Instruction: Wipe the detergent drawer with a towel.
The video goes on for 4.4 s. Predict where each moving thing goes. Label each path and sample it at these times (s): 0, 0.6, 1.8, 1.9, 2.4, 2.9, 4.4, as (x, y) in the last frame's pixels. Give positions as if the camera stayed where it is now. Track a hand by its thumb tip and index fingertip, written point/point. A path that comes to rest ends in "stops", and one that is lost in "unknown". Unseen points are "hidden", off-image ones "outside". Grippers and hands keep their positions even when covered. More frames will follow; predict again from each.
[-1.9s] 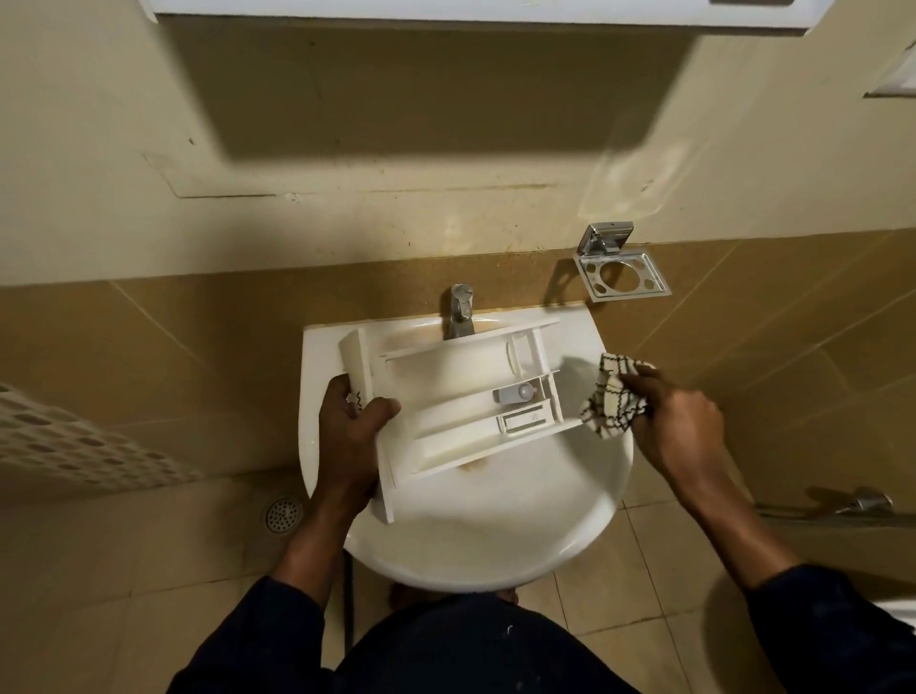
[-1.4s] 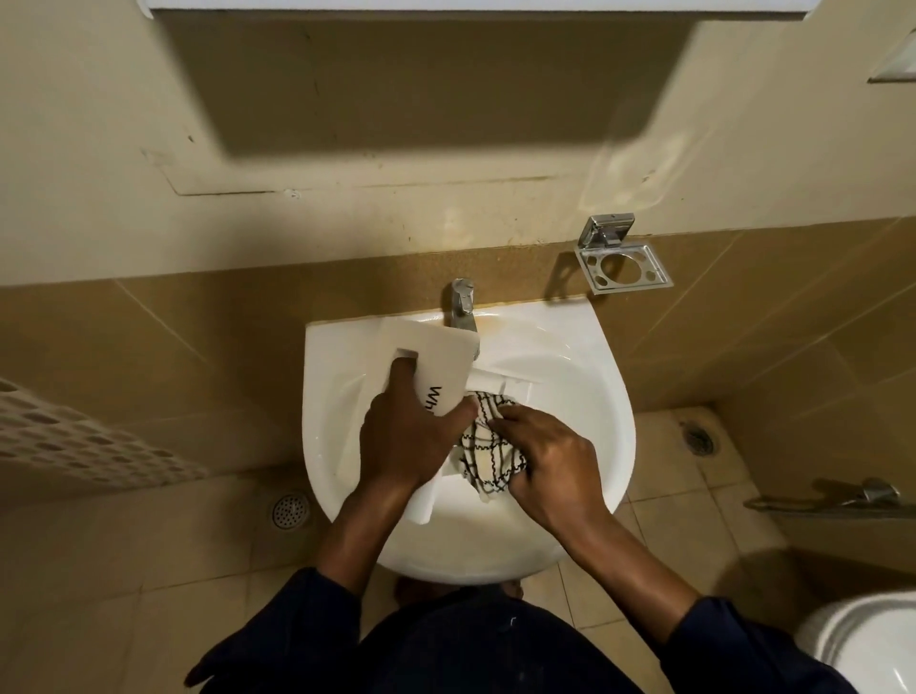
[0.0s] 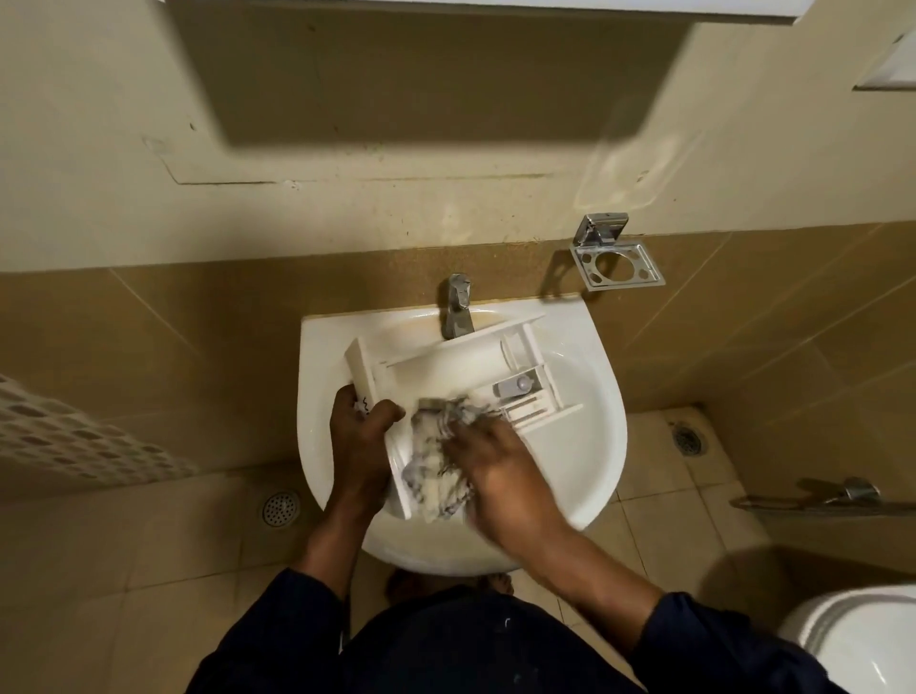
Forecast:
white plastic detergent drawer: (455, 392) (454, 383) (453, 397) (453, 384) (472, 373) (504, 405) (501, 412)
black and cream checked towel: (441, 455) (463, 451) (493, 404) (475, 442) (621, 374) (483, 405) (496, 351)
left hand: (396, 409)/(390, 392) (391, 409)/(388, 396) (407, 425)/(431, 424) (402, 416)/(427, 413) (437, 450)/(407, 381) (446, 462)/(459, 433) (463, 440)/(469, 436)
right hand: (484, 488)/(452, 444) (503, 485)/(468, 442) (535, 449)/(503, 381) (531, 479)/(488, 418) (630, 379)/(635, 349) (520, 462)/(484, 395) (521, 384)/(489, 335)

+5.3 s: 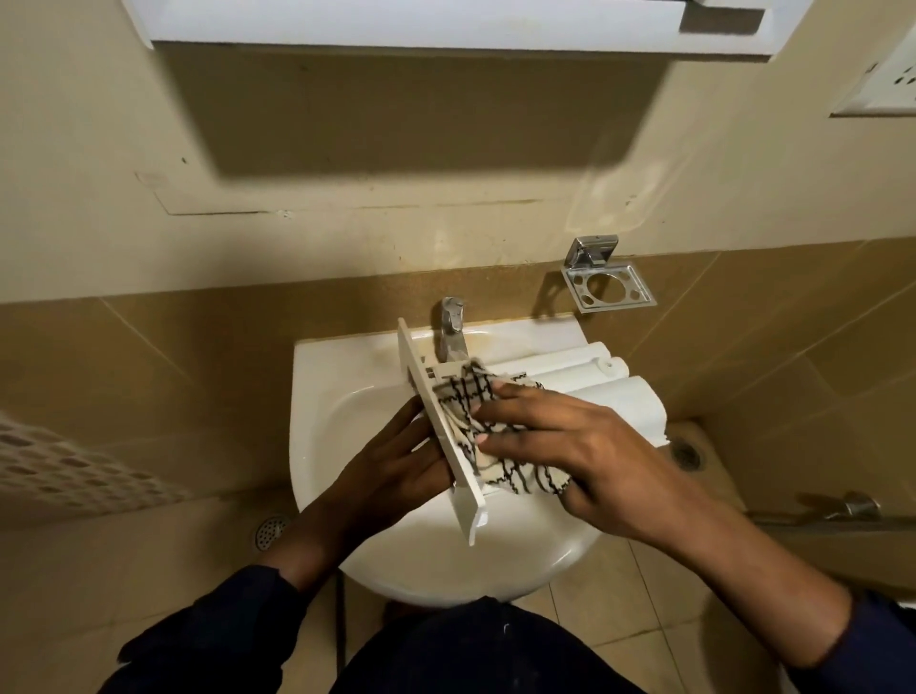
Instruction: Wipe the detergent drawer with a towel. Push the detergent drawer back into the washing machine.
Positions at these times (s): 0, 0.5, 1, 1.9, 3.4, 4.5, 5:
white plastic detergent drawer: (532, 401) (518, 425) (505, 447) (437, 456) (426, 460) (414, 488) (319, 597)
black and cream checked towel: (494, 429) (568, 386) (568, 380) (481, 492) (630, 283) (588, 285) (588, 285)
right hand: (573, 459)/(476, 431) (600, 398)/(576, 394) (593, 382)/(566, 364) (531, 535)/(478, 480) (661, 304)/(642, 265) (496, 494)/(486, 508) (417, 466)/(410, 477)

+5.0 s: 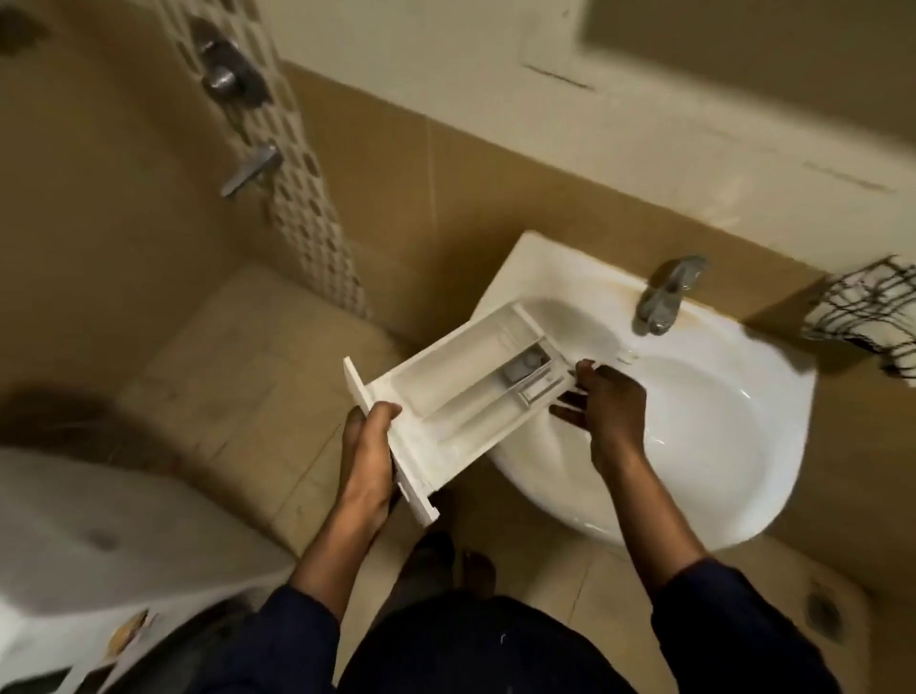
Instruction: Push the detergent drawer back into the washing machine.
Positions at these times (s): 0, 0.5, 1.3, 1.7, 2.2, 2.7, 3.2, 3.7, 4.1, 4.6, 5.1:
white plastic detergent drawer: (458, 401) (255, 548) outside outside outside outside outside outside outside outside outside
left hand: (396, 407)/(404, 400) (196, 641)/(202, 607) outside outside outside outside outside outside outside outside outside
right hand: (580, 367)/(569, 372) (358, 420)/(348, 425) outside outside outside outside outside outside outside outside outside

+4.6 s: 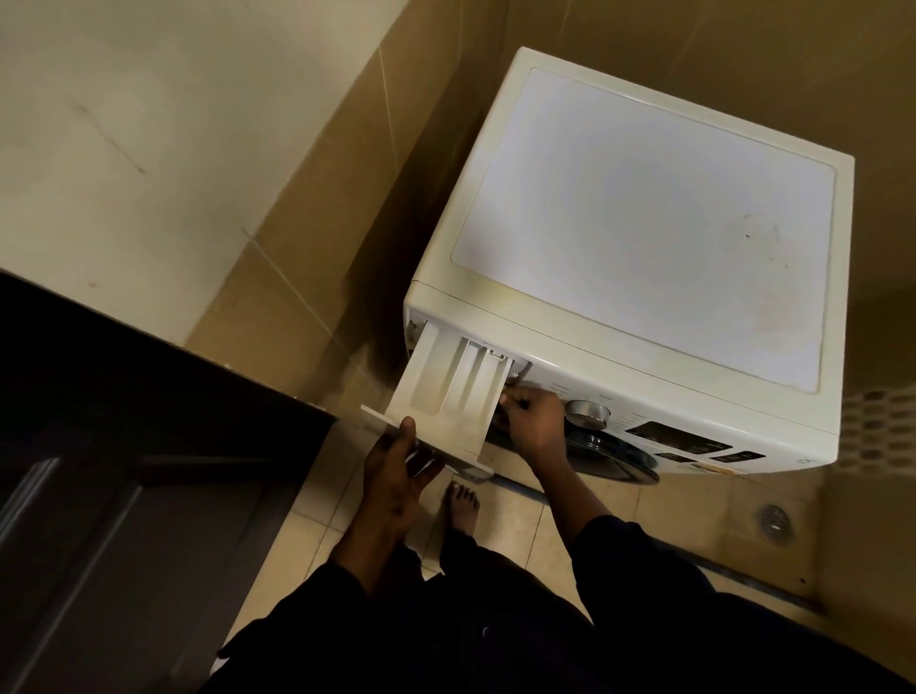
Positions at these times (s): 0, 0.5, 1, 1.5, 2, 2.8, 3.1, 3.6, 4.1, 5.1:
white plastic detergent drawer: (447, 393) (448, 396) (446, 392) (453, 386) (461, 363) (464, 353) (462, 367) (450, 399) (448, 399) (464, 351)
left hand: (410, 424)/(416, 419) (412, 425)/(414, 419) (409, 422)/(412, 420) (423, 403)/(424, 400) (452, 362)/(448, 357) (459, 356)/(470, 349) (459, 383)/(459, 380) (431, 458)/(434, 446) (434, 447)/(433, 433) (473, 344)/(480, 355)
right hand: (506, 400)/(494, 403) (507, 395)/(497, 393) (508, 395)/(493, 394) (507, 377)/(501, 383) (545, 387)/(533, 396) (582, 382)/(584, 365) (585, 388)/(581, 381) (588, 392)/(579, 382) (589, 396)/(578, 386) (590, 403)/(576, 385)

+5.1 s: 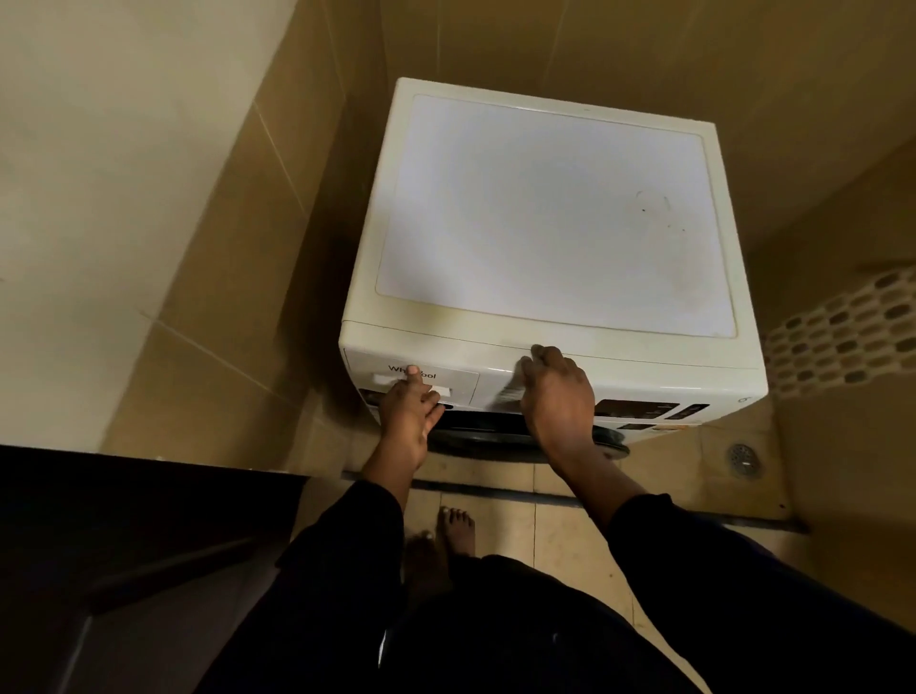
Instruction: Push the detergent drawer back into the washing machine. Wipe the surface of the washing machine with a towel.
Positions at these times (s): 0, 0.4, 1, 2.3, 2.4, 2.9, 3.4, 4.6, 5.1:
black and cream checked towel: hidden hidden outside outside outside outside outside (692, 506) (611, 383)
left hand: (418, 368)/(428, 377) (461, 417)/(463, 404) (739, 606)/(748, 569) outside outside outside outside (501, 589)/(492, 541) (389, 467)/(386, 430)
right hand: (542, 397)/(526, 383) (552, 431)/(568, 393) outside outside outside outside outside (687, 550)/(703, 513) (579, 422)/(623, 392)

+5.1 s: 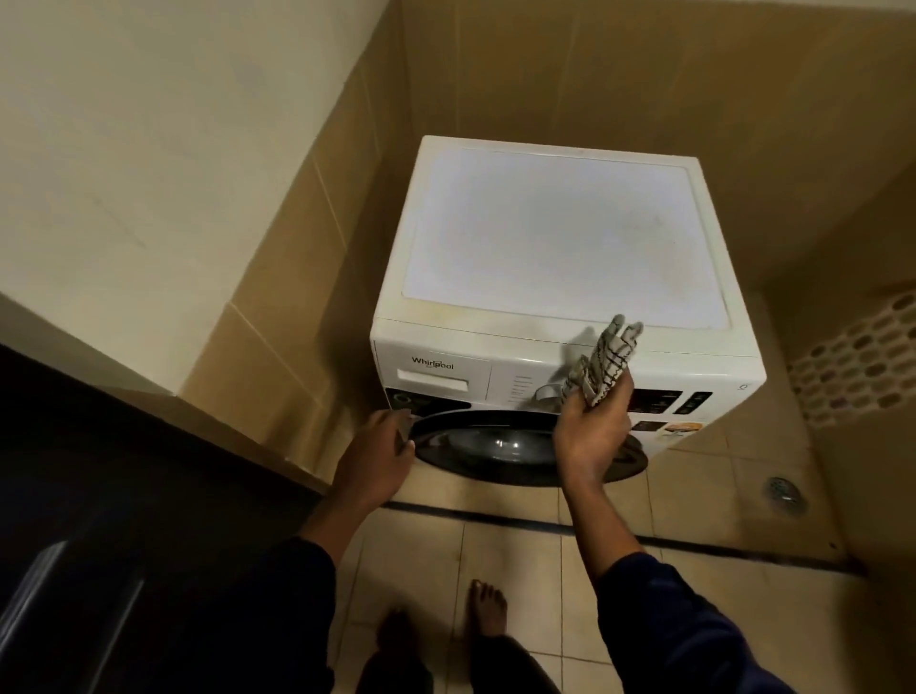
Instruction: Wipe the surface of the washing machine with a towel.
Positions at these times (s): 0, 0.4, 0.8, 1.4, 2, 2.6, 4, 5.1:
black and cream checked towel: (607, 359) (507, 368) (496, 369) (431, 360) (423, 382) (483, 364) (438, 372) (410, 391)
left hand: (410, 439)/(408, 408) (387, 388)/(373, 349) (381, 379)/(362, 350) (369, 370)/(363, 341) (351, 362)/(371, 354) (372, 378)/(374, 353) (366, 377)/(371, 347) (367, 383)/(370, 350)
right hand: (577, 387)/(614, 359) (496, 405)/(526, 365) (475, 402)/(505, 367) (429, 387)/(430, 358) (427, 406)/(418, 375) (463, 394)/(497, 359) (446, 404)/(438, 368) (406, 413)/(417, 372)

